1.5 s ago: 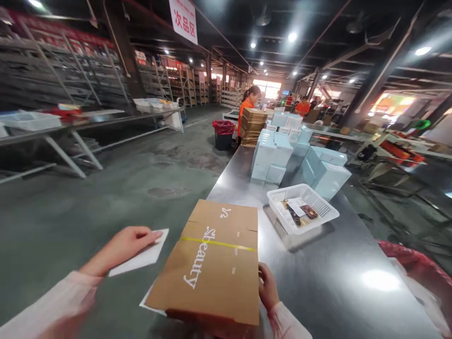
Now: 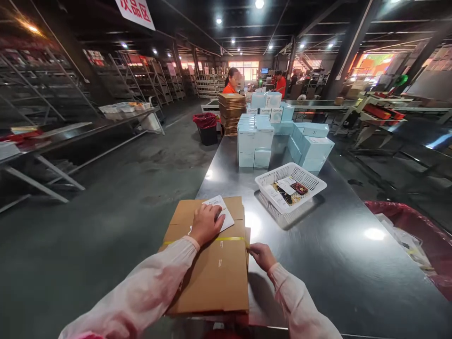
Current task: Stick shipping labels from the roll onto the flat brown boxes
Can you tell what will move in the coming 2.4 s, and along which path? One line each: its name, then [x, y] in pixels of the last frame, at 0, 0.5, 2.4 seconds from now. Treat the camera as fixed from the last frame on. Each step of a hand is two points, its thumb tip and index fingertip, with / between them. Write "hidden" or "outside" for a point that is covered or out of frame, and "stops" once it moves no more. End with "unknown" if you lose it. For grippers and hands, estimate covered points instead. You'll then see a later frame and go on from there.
folded strip of white shipping labels: [218, 214] [215, 214] [197, 217]
right hand: [248, 252]/[246, 254] [250, 254]/[250, 252] [119, 297]/[121, 266]

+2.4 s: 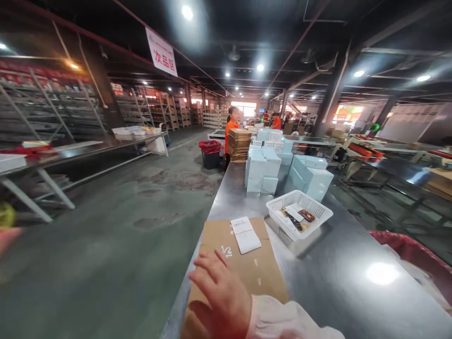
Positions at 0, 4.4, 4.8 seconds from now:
folded strip of white shipping labels: [245, 234] hidden [339, 254]

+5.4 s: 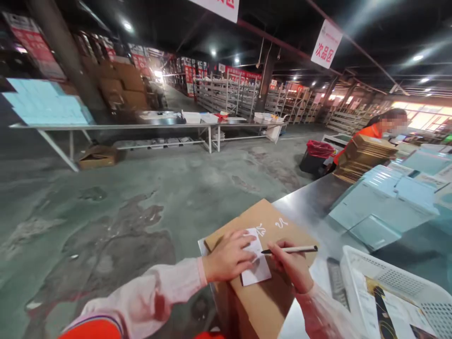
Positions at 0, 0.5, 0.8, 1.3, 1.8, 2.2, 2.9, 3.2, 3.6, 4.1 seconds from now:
slim pen: [291, 250] [277, 243] stops
left hand: [252, 263]/[256, 257] [254, 268]/[258, 264] stops
right hand: [270, 239]/[273, 251] [258, 231]/[268, 249] [259, 233]/[268, 250] [260, 235]/[268, 251] stops

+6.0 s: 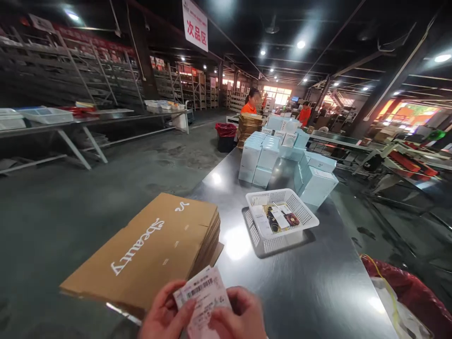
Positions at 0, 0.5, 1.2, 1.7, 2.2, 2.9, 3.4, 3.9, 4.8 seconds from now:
folded strip of white shipping labels: [203, 303] outside outside outside outside outside outside [104, 327] [92, 327]
white shipping label: hidden hidden hidden hidden hidden hidden hidden [151, 247] [133, 259]
left hand: [192, 297]/[187, 283] outside/[118, 337] outside outside outside outside outside outside [92, 270]/[108, 257]
right hand: [207, 315]/[215, 307] outside outside outside outside outside outside [173, 221]/[186, 212] unknown

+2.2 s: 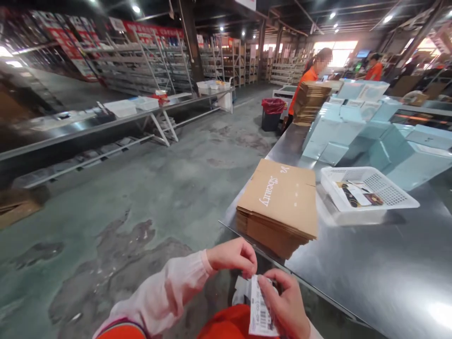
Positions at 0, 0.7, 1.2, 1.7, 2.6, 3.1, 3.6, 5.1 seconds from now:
folded strip of white shipping labels: [262, 306] [255, 288] [261, 275] [271, 240] [265, 238] [313, 260] [306, 227] hidden
flat brown box: [280, 196] [280, 196] [280, 196] [280, 196] [289, 199] [381, 273] [392, 289] hidden
white shipping label: hidden hidden hidden [281, 200] [293, 202] [380, 277] [387, 286] hidden
left hand: [257, 274]/[253, 275] [259, 269]/[261, 267] [271, 261]/[276, 265] [261, 243]/[259, 243] [255, 206]/[257, 201] [318, 237]/[309, 234] [336, 218]/[331, 224] outside
right hand: [258, 275]/[258, 285] [267, 273]/[259, 264] [279, 265]/[278, 268] [288, 184]/[295, 179] unknown

